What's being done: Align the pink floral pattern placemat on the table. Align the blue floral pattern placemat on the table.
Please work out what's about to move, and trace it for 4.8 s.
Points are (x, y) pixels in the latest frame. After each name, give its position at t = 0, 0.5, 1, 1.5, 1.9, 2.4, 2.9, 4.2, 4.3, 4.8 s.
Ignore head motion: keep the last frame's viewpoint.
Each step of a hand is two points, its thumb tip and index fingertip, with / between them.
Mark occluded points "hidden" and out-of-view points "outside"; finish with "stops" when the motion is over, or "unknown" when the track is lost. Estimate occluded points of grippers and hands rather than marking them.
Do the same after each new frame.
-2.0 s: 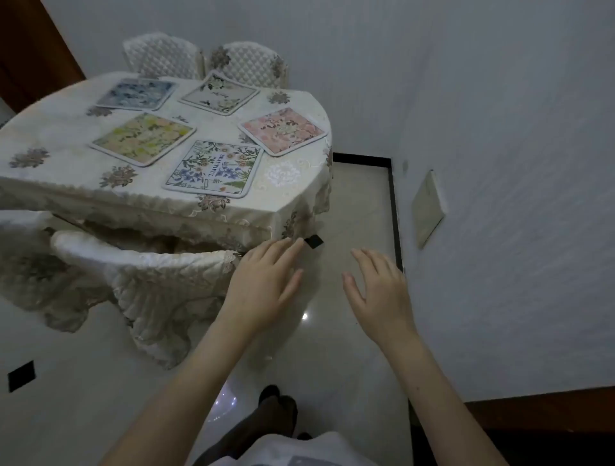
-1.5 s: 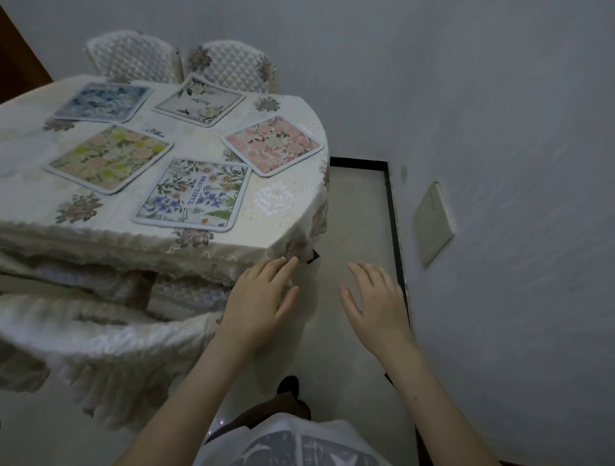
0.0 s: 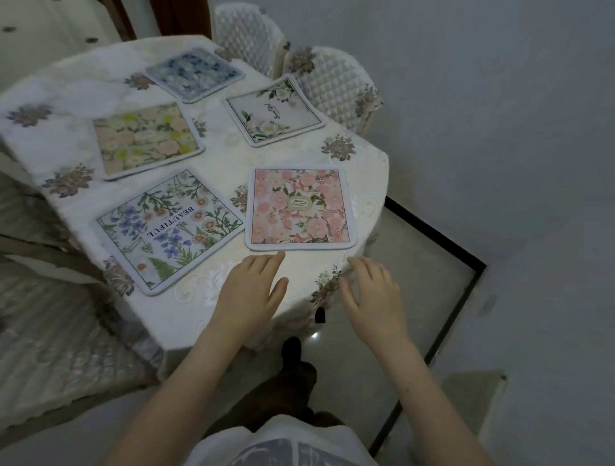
pink floral placemat: (299, 205) (299, 205) (298, 200) (297, 205) (297, 203) (299, 203) (306, 209) (315, 212) stops
left hand: (283, 278)/(279, 252) (280, 200)/(273, 184) (261, 224)/(251, 218) (254, 236)/(246, 230) (275, 249)/(271, 246) (283, 244)/(273, 244) (298, 251)/(287, 250) (304, 235)/(284, 222) (288, 232)/(267, 219) (181, 253)/(157, 240)
right hand: (344, 280)/(349, 261) (335, 198)/(337, 184) (299, 222)/(292, 204) (307, 246)/(291, 224) (329, 239)/(304, 223) (338, 194)/(334, 184) (345, 203)/(339, 191) (321, 214)/(309, 201) (307, 212)/(295, 198) (211, 228)/(198, 210)

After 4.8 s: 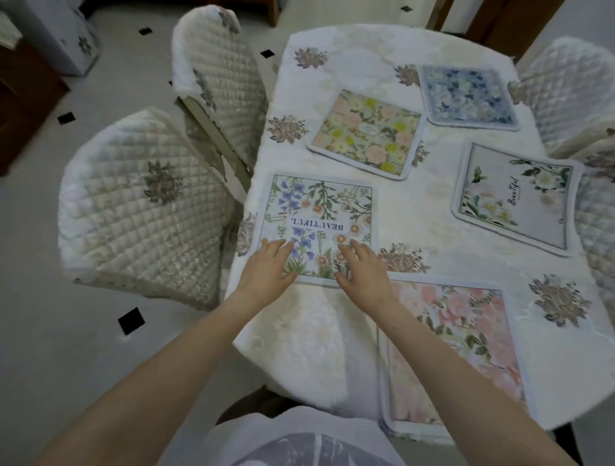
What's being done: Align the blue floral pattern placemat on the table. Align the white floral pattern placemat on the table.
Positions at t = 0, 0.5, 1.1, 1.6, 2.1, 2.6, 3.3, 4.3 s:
blue wildflower placemat with BEAUTIFUL text: (316, 227) (315, 226) (303, 227) (302, 226) (308, 227) stops
left hand: (295, 269)/(289, 240) (281, 244)/(275, 219) (272, 243)/(264, 217) (283, 247)/(279, 221) (356, 243)/(354, 216) (515, 453)/(511, 410) outside outside
right hand: (337, 271)/(343, 243) (335, 247)/(349, 229) (325, 240)/(341, 223) (315, 245)/(326, 224) (392, 257)/(404, 236) outside/(578, 462) outside outside

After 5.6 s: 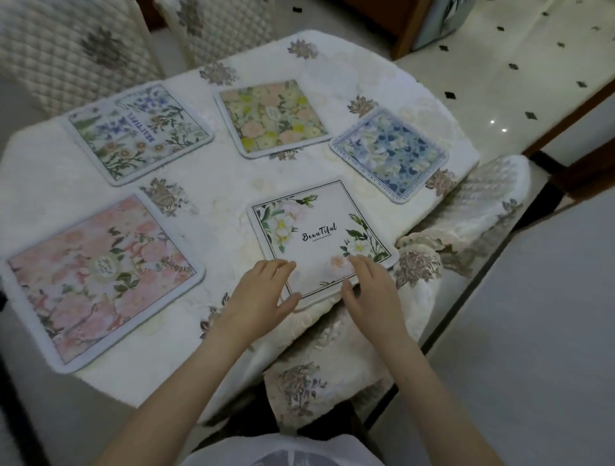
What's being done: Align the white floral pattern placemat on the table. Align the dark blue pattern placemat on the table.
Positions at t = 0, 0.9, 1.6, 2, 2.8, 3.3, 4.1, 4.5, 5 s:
white floral placemat with black border: (320, 235) (317, 235) (302, 241) stops
left hand: (298, 292)/(292, 262) (295, 271)/(274, 259) (303, 280)/(280, 256) (306, 276)/(284, 257) (386, 293)/(363, 266) (451, 233)/(426, 214) (478, 174)/(457, 164) (425, 156)/(409, 148) (396, 181)/(376, 177)
right hand: (346, 281)/(350, 258) (348, 230)/(350, 214) (327, 242)/(314, 219) (325, 242)/(316, 222) (420, 270)/(415, 249) (480, 217)/(475, 203) (504, 160)/(496, 149) (461, 136)/(452, 125) (428, 147)/(426, 137)

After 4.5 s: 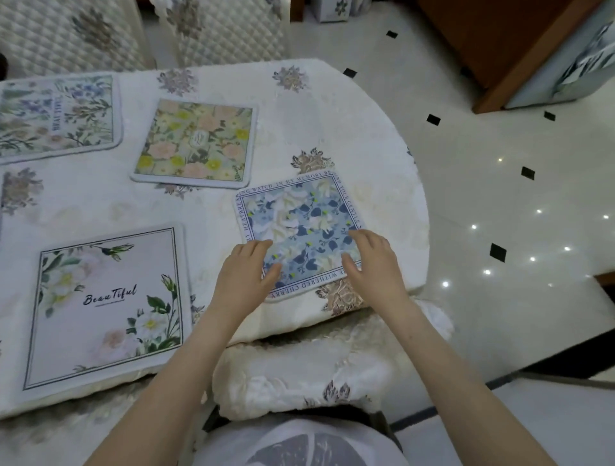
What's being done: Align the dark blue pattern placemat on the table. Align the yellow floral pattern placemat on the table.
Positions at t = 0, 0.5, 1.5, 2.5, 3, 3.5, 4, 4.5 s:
dark blue patterned placemat: (302, 230) (303, 229) (309, 247) stops
left hand: (277, 263)/(270, 242) (271, 271)/(251, 255) (281, 293)/(262, 277) (352, 241)/(339, 225) (465, 282)/(450, 250) (506, 206)/(486, 181) (453, 145)/(433, 129) (451, 99)/(425, 97)
right hand: (347, 254)/(351, 232) (345, 243)/(356, 228) (356, 272)/(365, 249) (408, 247)/(406, 224) (509, 278)/(508, 254) (525, 214)/(522, 195) (474, 142)/(465, 126) (459, 93)/(445, 83)

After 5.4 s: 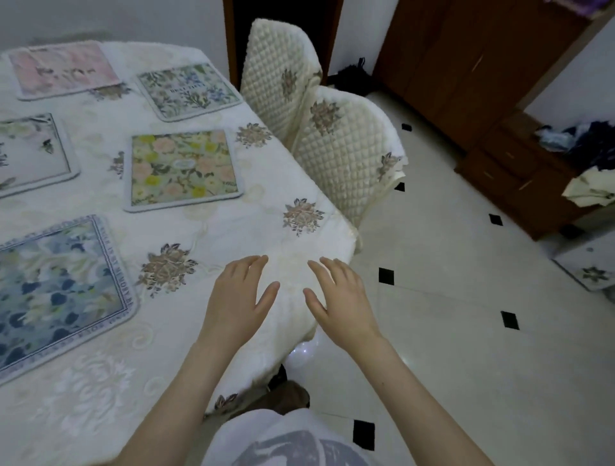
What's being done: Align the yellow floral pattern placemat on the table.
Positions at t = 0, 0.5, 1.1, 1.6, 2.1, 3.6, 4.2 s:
yellow floral placemat: (183, 166) (183, 166) (183, 166) (185, 165) (190, 171) (257, 193) (257, 192)
left hand: (275, 282)/(264, 260) (246, 210)/(231, 196) (194, 172)/(176, 164) (163, 186)/(127, 186) (176, 196)/(142, 199) (260, 226)/(221, 224) (258, 216)/(226, 212)
right hand: (308, 288)/(312, 263) (278, 214)/(276, 197) (232, 155)/(228, 146) (223, 174)/(227, 164) (237, 183)/(234, 171) (297, 197)/(299, 187) (298, 193)/(298, 183)

